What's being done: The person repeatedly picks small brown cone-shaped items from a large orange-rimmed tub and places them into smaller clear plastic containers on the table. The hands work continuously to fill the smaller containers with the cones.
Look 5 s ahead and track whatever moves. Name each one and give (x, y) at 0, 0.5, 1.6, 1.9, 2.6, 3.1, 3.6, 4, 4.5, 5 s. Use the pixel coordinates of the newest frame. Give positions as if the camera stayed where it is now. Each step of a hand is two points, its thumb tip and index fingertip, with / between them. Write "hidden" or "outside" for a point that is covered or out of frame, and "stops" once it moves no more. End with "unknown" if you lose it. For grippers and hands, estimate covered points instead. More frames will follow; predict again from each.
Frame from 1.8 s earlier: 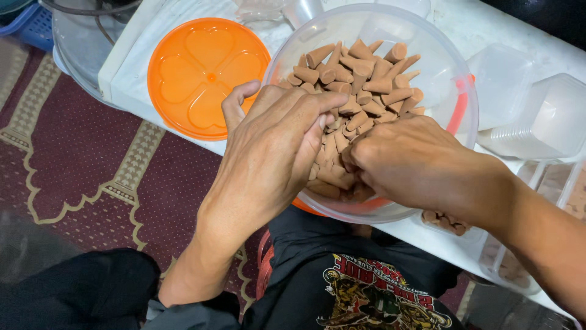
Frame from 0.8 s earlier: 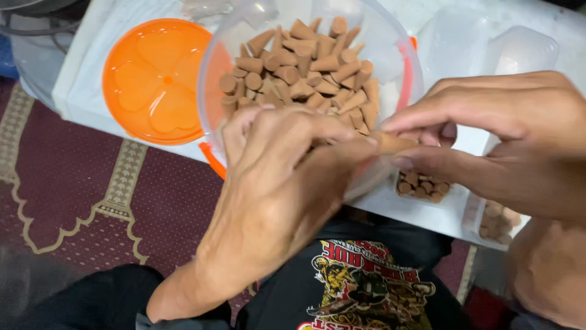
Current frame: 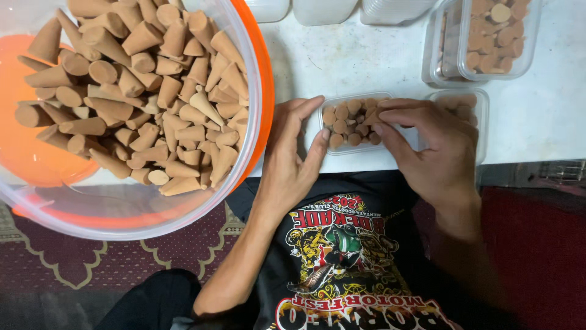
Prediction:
small brown cone: (374, 116) (362, 117) (351, 122) hidden hidden hidden hidden hidden hidden hidden
left hand: (324, 132)/(320, 101) (334, 117)/(335, 89) (321, 116)/(329, 93) (323, 115)/(331, 91) (323, 114)/(331, 91) (318, 122)/(311, 97) (342, 130)/(327, 98) (334, 137)/(326, 101) (328, 131)/(325, 110) (322, 115)/(329, 92)
right hand: (374, 120)/(382, 117) (361, 121)/(363, 122) (357, 124)/(354, 118) (363, 116)/(355, 100) (360, 118)/(358, 107) (398, 118)/(391, 108) (364, 142)/(358, 125) (364, 149)/(357, 138) (405, 133)/(411, 108) (393, 152)/(400, 121)

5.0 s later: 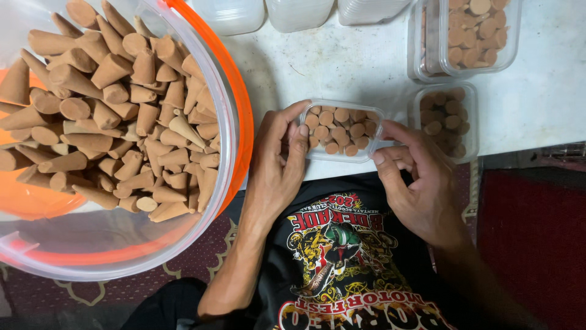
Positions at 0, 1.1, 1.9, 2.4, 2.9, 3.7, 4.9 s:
left hand: (301, 129)/(308, 103) (298, 197)/(275, 203) (26, 191)/(20, 194) (24, 186)/(25, 222) outside outside (303, 186)/(290, 142)
right hand: (380, 156)/(384, 125) (376, 138)/(371, 118) (86, 193)/(67, 173) (185, 181)/(199, 175) (138, 205)/(153, 195) (145, 201)/(142, 201) (357, 157)/(362, 138)

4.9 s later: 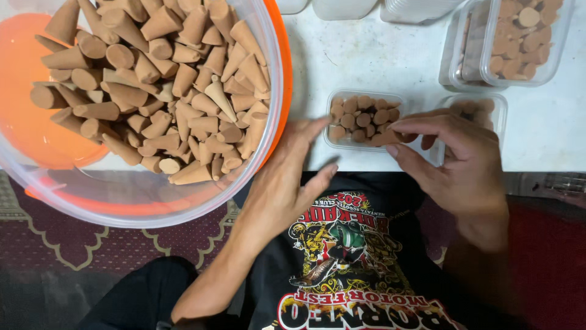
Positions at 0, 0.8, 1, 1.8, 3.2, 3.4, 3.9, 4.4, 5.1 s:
small clear plastic container of cones: (365, 120) (363, 133) (364, 134) (362, 127) (365, 126) (365, 125) (364, 126) (363, 126) (361, 129)
small brown cone: (388, 138) (411, 132) (410, 137) (359, 110) hidden hidden hidden hidden hidden
left hand: (333, 167)/(328, 121) (335, 142)/(338, 114) (331, 140)/(336, 116) (340, 123)/(336, 103) (340, 124)/(341, 104) (342, 122)/(342, 101) (355, 151)/(341, 101) (354, 146)/(342, 100) (342, 159)/(329, 105)
right hand: (388, 147)/(396, 128) (417, 140)/(432, 124) (413, 143)/(428, 130) (362, 116)/(365, 106) (380, 125)/(370, 110) (383, 124)/(374, 110) (415, 141)/(390, 129) (402, 150)/(369, 140) (391, 137)/(389, 117)

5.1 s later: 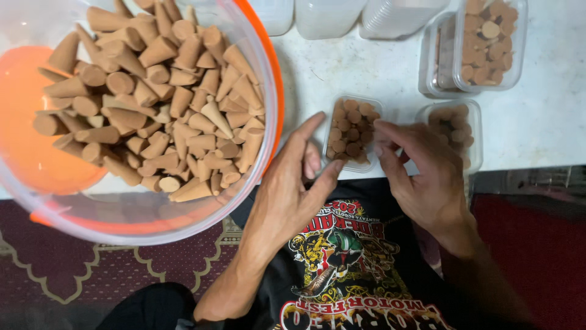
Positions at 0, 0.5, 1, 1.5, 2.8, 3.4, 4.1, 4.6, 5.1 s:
small clear plastic container of cones: (353, 134) (353, 134) (353, 134) (353, 134) (353, 134) (356, 133) (335, 152) stops
small brown cone: hidden hidden hidden hidden (390, 127) (412, 139) (384, 144) (394, 141) (364, 130)
left hand: (337, 166)/(322, 116) outside/(98, 304) outside outside (351, 264)/(360, 235) (366, 124)/(371, 97) (333, 142)/(312, 116) (346, 127)/(335, 101) (338, 126)/(335, 106)
right hand: (381, 144)/(378, 126) (287, 131)/(271, 116) (87, 199)/(64, 203) (87, 191)/(74, 189) (392, 137)/(408, 120) (416, 160)/(417, 136) (393, 150)/(393, 138) (403, 149)/(414, 136) (368, 135)/(372, 125)

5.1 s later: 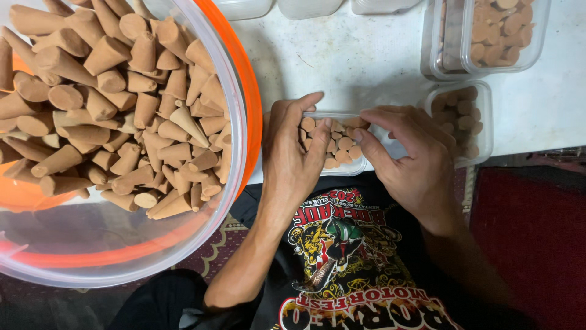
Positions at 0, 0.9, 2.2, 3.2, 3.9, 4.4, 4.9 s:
left hand: (324, 120)/(320, 96) (322, 121)/(322, 113) (319, 120)/(321, 114) (280, 122)/(296, 91) (295, 121)/(298, 104) (310, 127)/(302, 100) (330, 140)/(308, 99)
right hand: (359, 128)/(362, 117) (350, 131)/(347, 127) (353, 116)/(348, 108) (350, 115)/(350, 100) (352, 110)/(342, 98) (343, 121)/(346, 91) (344, 128)/(354, 90)

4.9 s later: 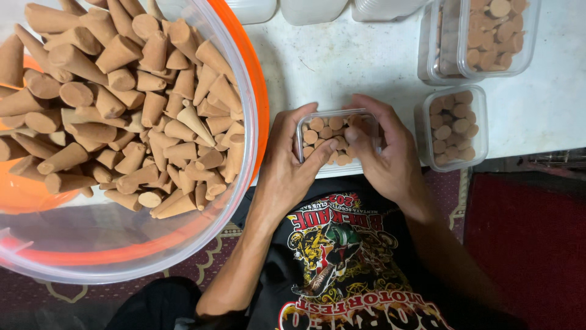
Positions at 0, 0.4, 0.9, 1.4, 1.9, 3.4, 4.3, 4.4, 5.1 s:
small clear plastic container of cones: (338, 140) (337, 140) (339, 141) (338, 143) (339, 144) (345, 141) (350, 143) (350, 141) (355, 133)
left hand: (334, 144)/(312, 105) (319, 133)/(311, 103) (324, 144)/(308, 107) (323, 147)/(308, 108) (316, 129)/(319, 110) (358, 164)/(364, 135) (359, 165)/(345, 138) (362, 164)/(343, 131) (364, 171)/(345, 114)
right hand: (347, 133)/(356, 97) (335, 142)/(350, 100) (342, 152)/(360, 102) (342, 160)/(352, 106) (342, 146)/(361, 102) (381, 159)/(372, 148) (384, 171)/(400, 137) (383, 169)/(397, 135) (386, 154)/(382, 128)

